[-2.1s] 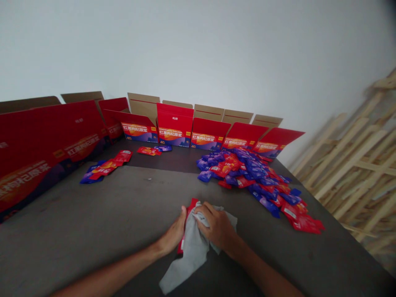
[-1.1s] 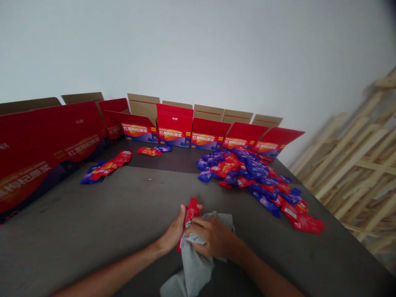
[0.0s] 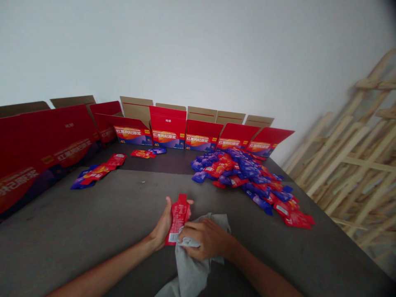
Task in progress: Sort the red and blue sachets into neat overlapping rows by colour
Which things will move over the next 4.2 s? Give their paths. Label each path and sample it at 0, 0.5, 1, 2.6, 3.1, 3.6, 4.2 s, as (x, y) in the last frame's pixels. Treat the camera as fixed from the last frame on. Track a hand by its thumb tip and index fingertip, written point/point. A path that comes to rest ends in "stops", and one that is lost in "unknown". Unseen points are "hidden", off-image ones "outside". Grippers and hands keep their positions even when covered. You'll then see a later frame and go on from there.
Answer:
grey cloth: (192, 266) (194, 258) (194, 250) (194, 261) (195, 261) (191, 261) (191, 249)
red sachet: (178, 220) (211, 182) (230, 160) hidden hidden hidden hidden
red sachet: (99, 172) (99, 172) (99, 172) (94, 173) (88, 169) (174, 210) (181, 227)
right hand: (185, 252)/(179, 243) (182, 254)/(177, 242) (181, 253)/(176, 235) (186, 244)/(182, 237) (186, 244)/(182, 238) (187, 239)/(183, 232) (191, 225)/(186, 220)

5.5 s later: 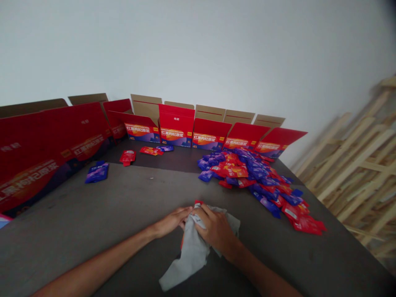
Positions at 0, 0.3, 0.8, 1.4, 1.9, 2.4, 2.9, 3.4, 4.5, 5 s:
grey cloth: (194, 247) (196, 262) (194, 247) (194, 245) (196, 258) (196, 259) (195, 245) (194, 238) (191, 260) (192, 250)
red sachet: (187, 224) (192, 217) (188, 222) (188, 222) (191, 217) (191, 217) (187, 222) (185, 214) (184, 224) (183, 226)
left hand: (194, 207)/(195, 221) (193, 206)/(195, 221) (193, 206)/(196, 220) (193, 206)/(196, 220) (194, 206)/(200, 215) (194, 206)/(198, 218) (195, 209)/(199, 212) (187, 203)/(187, 202) (190, 203)/(201, 206) (189, 204)/(199, 209)
right hand: (196, 223)/(192, 214) (188, 248)/(184, 237) (196, 224)/(192, 216) (197, 221)/(192, 214) (190, 239)/(186, 229) (190, 242)/(186, 232) (198, 220)/(194, 213) (200, 218)/(198, 215) (188, 243)/(183, 233) (193, 226)/(189, 220)

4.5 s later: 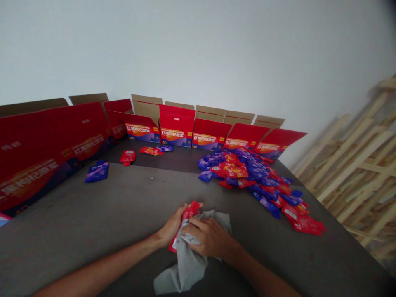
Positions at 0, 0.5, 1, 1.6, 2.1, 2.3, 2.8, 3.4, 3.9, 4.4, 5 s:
grey cloth: (191, 260) (192, 250) (193, 251) (195, 257) (196, 263) (194, 257) (195, 263) (194, 266) (195, 267) (195, 260) (196, 247)
red sachet: (184, 224) (183, 226) (183, 226) (184, 225) (183, 225) (183, 225) (183, 225) (184, 224) (182, 211) (225, 168) (233, 161)
left hand: (190, 203)/(201, 206) (189, 204)/(199, 209) (189, 203)/(200, 206) (189, 203)/(200, 205) (188, 203)/(199, 205) (188, 203)/(200, 206) (188, 203)/(199, 205) (186, 199)/(198, 206) (182, 191)/(187, 187) (233, 161)/(225, 156) (240, 151)/(236, 147)
right hand: (187, 243)/(183, 233) (193, 227)/(189, 220) (194, 226)/(189, 219) (191, 235)/(187, 226) (189, 245)/(185, 235) (192, 231)/(188, 224) (189, 247)/(184, 236) (187, 249)/(183, 238) (185, 258)/(181, 243) (183, 259)/(179, 242) (184, 258)/(180, 238)

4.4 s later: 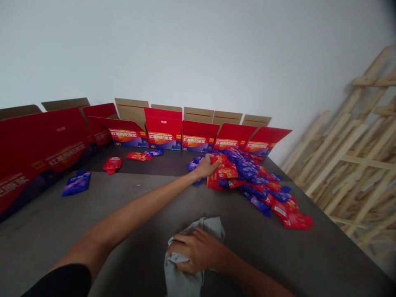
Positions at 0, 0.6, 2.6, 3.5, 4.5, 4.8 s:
grey cloth: (186, 271) (187, 256) (183, 261) (182, 269) (187, 247) (187, 258)
red sachet: (214, 170) (223, 162) hidden hidden hidden hidden
blue sachet: (77, 183) (77, 183) hidden (182, 220) (177, 232) (180, 225)
left hand: (222, 163)/(214, 158) (229, 152)/(225, 148) unknown
right hand: (172, 271)/(168, 253) (173, 270)/(170, 248) (177, 252)/(173, 240) (178, 250)/(174, 241) (193, 217)/(189, 213) (184, 240)/(181, 232)

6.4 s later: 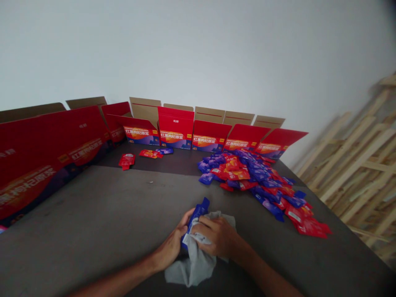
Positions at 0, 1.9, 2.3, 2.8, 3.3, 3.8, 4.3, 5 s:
grey cloth: (200, 257) (202, 251) (202, 244) (199, 241) (201, 240) (200, 256) stops
blue sachet: (194, 222) (193, 223) (193, 225) (188, 211) (194, 219) (197, 216) stops
left hand: (185, 223)/(196, 210) (184, 223)/(195, 209) (185, 223)/(195, 209) (192, 222)/(189, 204) (195, 229)/(202, 215) (192, 223)/(198, 210) stops
right hand: (195, 240)/(192, 232) (199, 233)/(196, 226) (205, 220)/(200, 215) (207, 225)/(204, 221) (206, 213)/(204, 210) (197, 234)/(193, 227) stops

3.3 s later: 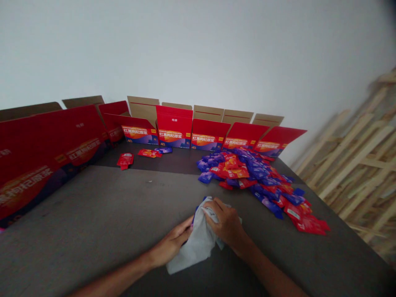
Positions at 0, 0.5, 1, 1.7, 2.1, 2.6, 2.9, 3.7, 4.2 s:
grey cloth: (200, 238) (200, 254) (202, 252) (201, 253) (201, 247) (199, 258) stops
blue sachet: (194, 218) (196, 215) (195, 215) (196, 215) (195, 217) (213, 172) hidden hidden hidden
left hand: (194, 228)/(201, 214) (191, 222)/(197, 208) (192, 221)/(198, 208) (192, 223)/(198, 208) (194, 224)/(200, 210) (212, 171)/(214, 167) unknown
right hand: (206, 212)/(203, 209) (196, 233)/(193, 226) (197, 235)/(193, 227) (198, 235)/(193, 228) (200, 225)/(197, 219) (191, 247)/(187, 237) stops

